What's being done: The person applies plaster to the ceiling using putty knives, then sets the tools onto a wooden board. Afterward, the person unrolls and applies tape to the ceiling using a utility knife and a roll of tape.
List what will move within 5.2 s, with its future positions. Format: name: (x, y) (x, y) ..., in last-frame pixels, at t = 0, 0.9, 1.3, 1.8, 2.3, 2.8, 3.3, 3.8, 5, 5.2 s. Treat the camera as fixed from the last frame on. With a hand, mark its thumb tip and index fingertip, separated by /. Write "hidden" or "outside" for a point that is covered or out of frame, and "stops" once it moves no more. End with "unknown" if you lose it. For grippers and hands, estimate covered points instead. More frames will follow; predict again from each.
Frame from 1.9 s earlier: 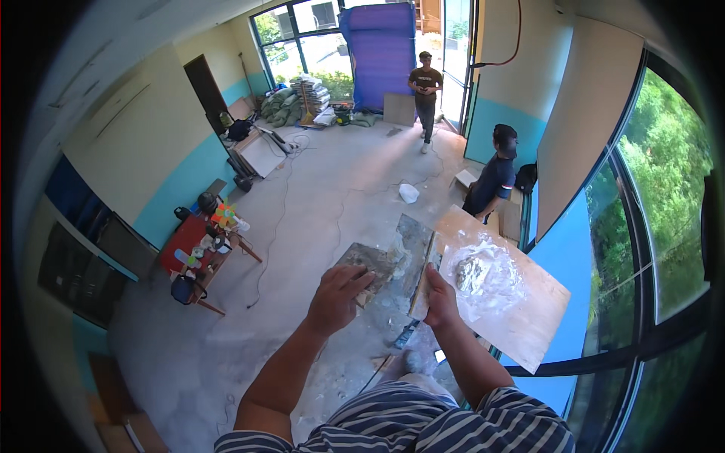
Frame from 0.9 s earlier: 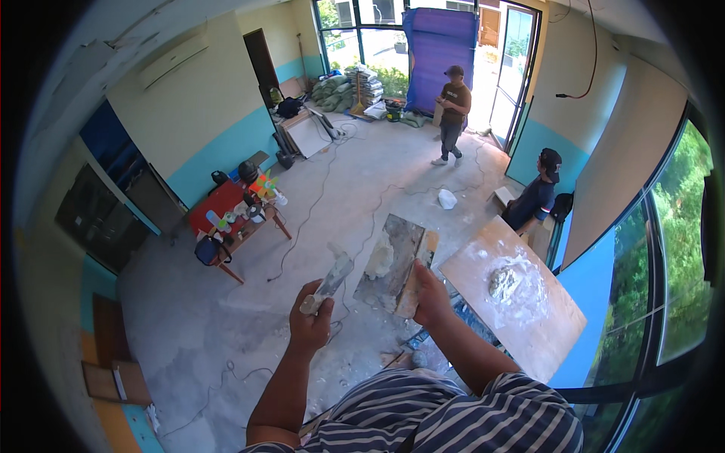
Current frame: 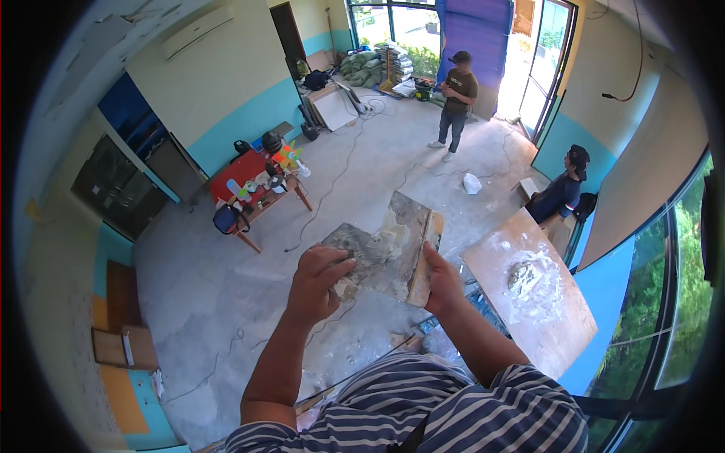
small wooden-handled putty knife: (349, 254) (324, 263) (313, 274) (346, 292) (327, 318) (270, 331) (281, 333) (285, 342) (295, 333) (290, 335)
wide wooden-handled putty knife: (406, 248) (387, 273) (389, 271) (390, 255) (372, 277) (366, 291) (376, 293) (392, 276) (387, 271) (378, 282)
left hand: (335, 282)/(353, 264) (330, 237)/(320, 216) (315, 253)/(303, 238) (348, 308)/(338, 288) (321, 332)/(319, 320) (253, 330)/(256, 324) (264, 330)/(267, 325) (281, 343)/(275, 334) (290, 338)/(281, 325) (284, 340)/(276, 328)
right hand: (428, 245)/(406, 243) (408, 261)/(387, 265) (411, 262)/(395, 261) (411, 249)/(398, 246) (390, 276)/(375, 272) (389, 286)/(372, 284) (396, 287)/(374, 285) (416, 269)/(394, 267) (405, 268)/(392, 265) (395, 279)/(385, 274)

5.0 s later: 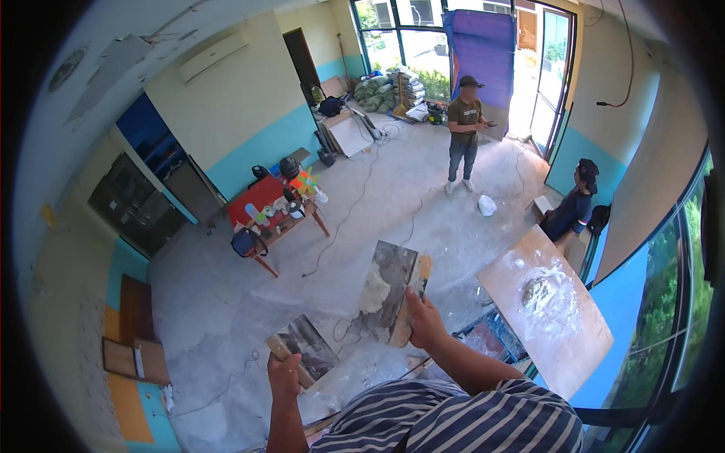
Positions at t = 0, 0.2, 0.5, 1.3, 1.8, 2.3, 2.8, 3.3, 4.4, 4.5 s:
small wooden-handled putty knife: (302, 351) (298, 353) (285, 360) (281, 363) (284, 362) (283, 360) (283, 357) (296, 348) hidden hidden
wide wooden-handled putty knife: (393, 292) (385, 303) (367, 312) (363, 320) (366, 321) (366, 322) (368, 323) (365, 320) (351, 307) (350, 300)
left hand: (298, 356)/(289, 343) (292, 358)/(284, 346) (280, 365)/(273, 353) (276, 368)/(269, 356) (278, 368)/(272, 354) (278, 365)/(272, 352) (277, 361)/(270, 349) (287, 354)/(280, 337) unknown
right hand: (411, 289)/(399, 287) (400, 300)/(391, 296) (384, 312)/(376, 305) (380, 320)/(373, 314) (383, 322)/(375, 316) (383, 324)/(377, 317) (385, 325)/(378, 318) (379, 327)/(377, 315) (372, 311)/(366, 297) (370, 305)/(363, 293)

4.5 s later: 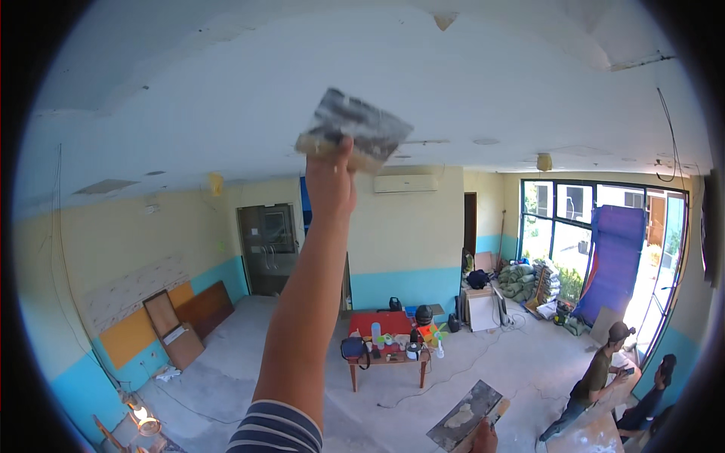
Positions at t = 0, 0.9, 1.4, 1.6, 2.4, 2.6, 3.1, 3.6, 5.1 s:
small wooden-handled putty knife: (355, 131) (334, 48) (349, 12) (300, 17) (376, 19) (394, 13) (420, 30) (323, 14) (379, 417)
wide wooden-handled putty knife: (468, 418) (498, 418) (483, 416) (489, 420) (500, 427) (507, 431) (514, 429) (493, 425) (427, 425)
left hand: (349, 142)/(329, 128) (328, 49)/(320, 55) (350, 18)/(317, 19) (303, 22)/(269, 31) (373, 22)/(361, 18) (390, 14)/(386, 17) (411, 40)/(384, 35) (323, 23)/(289, 27) (385, 406)/(383, 406)
right hand: (483, 424)/(477, 418) (514, 430)/(508, 423) (503, 425)/(495, 420) (495, 436)/(498, 427) (514, 442)/(508, 436) (519, 445)/(514, 438) (527, 444)/(522, 439) (508, 440)/(502, 433) (446, 419)/(433, 419)

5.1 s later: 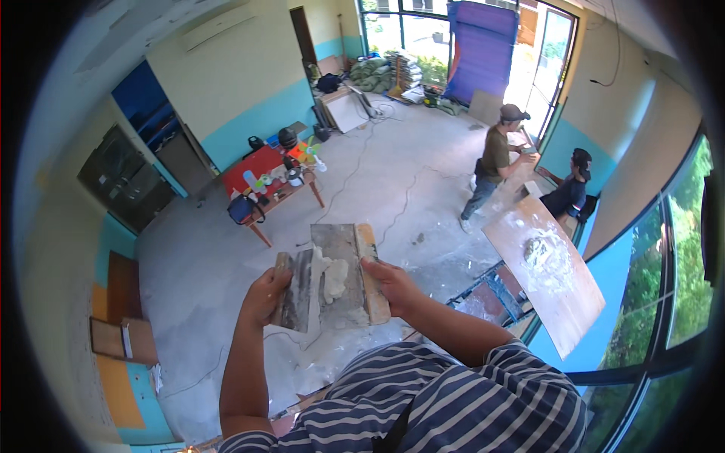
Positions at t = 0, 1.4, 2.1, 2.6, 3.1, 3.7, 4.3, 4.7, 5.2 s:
small wooden-handled putty knife: (294, 291) (143, 173) hidden hidden hidden hidden hidden hidden hidden
wide wooden-handled putty knife: (349, 275) (360, 246) (400, 223) (406, 221) (389, 228) (393, 231) (412, 228) (404, 225) (399, 225)
left hand: (291, 277)/(290, 274) (141, 194)/(122, 191) unknown
right hand: (366, 259)/(351, 263) (376, 249)/(368, 235) (423, 230)/(419, 219) (428, 228)/(424, 216) (411, 235)/(406, 225) (417, 243)/(412, 232) (440, 239)/(433, 229) (428, 237)/(423, 226) (421, 235)/(416, 226)

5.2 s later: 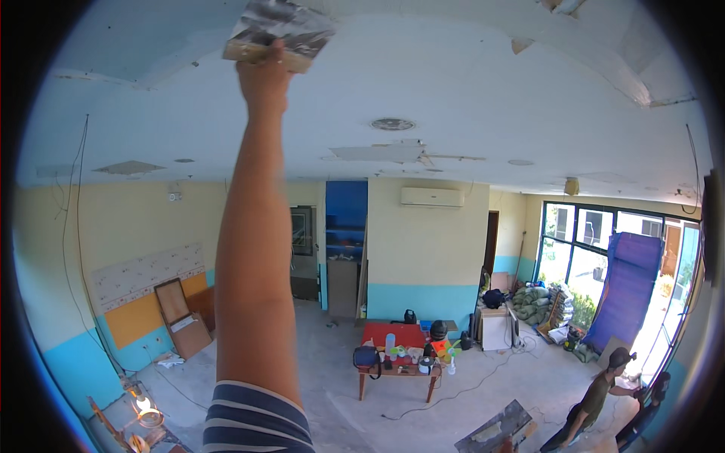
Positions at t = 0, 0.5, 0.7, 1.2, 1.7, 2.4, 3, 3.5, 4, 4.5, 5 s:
small wooden-handled putty knife: (280, 35) (339, 30) (316, 63) (337, 15) (211, 58) (311, 103) (428, 424) (381, 451) (323, 452) outside outside
wide wooden-handled putty knife: (496, 429) (504, 436) (502, 438) (488, 432) (495, 437) (467, 436) (446, 442) outside (444, 446) outside outside
left hand: (278, 42)/(258, 48) (342, 39)/(337, 43) (322, 67)/(304, 73) (334, 19)/(295, 23) (215, 66)/(190, 85) (302, 112)/(294, 104) (430, 408)/(433, 414) (389, 439)/(381, 439) (320, 446)/(305, 443) (283, 451)/(273, 449) outside
right hand: (507, 441)/(506, 436) (513, 450)/(514, 443) (513, 451)/(514, 443) (494, 448)/(498, 440) (500, 450)/(501, 442) (483, 442)/(476, 437) (467, 437)/(451, 437) (437, 452)/outside (461, 443)/(446, 443) outside outside

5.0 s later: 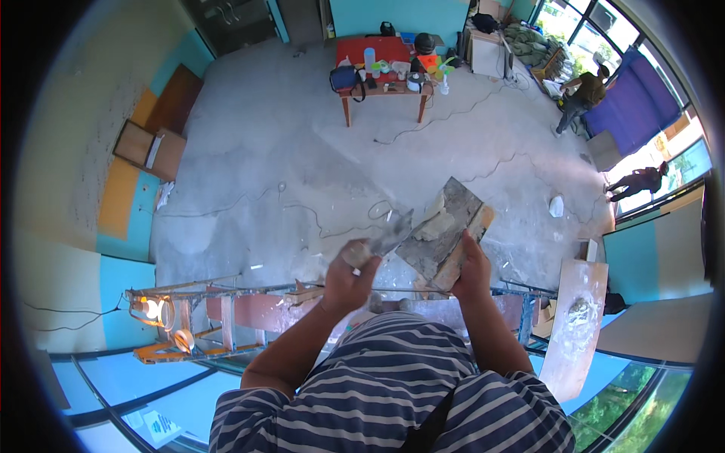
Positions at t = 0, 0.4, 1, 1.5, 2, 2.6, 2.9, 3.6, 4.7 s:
small wooden-handled putty knife: (379, 241) (393, 251) (428, 216) (409, 193) (408, 63) hidden hidden hidden hidden
wide wooden-handled putty knife: (445, 233) (461, 225) (480, 212) (472, 211) (454, 206) (499, 232) (517, 243) (512, 237) (500, 234)
left hand: (374, 261)/(367, 249) (377, 265)/(386, 250) (419, 224)/(404, 203) (395, 198)/(386, 173) (371, 81)/(363, 69) unknown
right hand: (468, 234)/(452, 227) (486, 228)/(473, 218) (483, 228)/(485, 211) (466, 234)/(473, 216) (476, 216)/(461, 198) (511, 250)/(502, 234) (522, 263)/(514, 248) (518, 262)/(510, 247) (506, 259)/(497, 245)

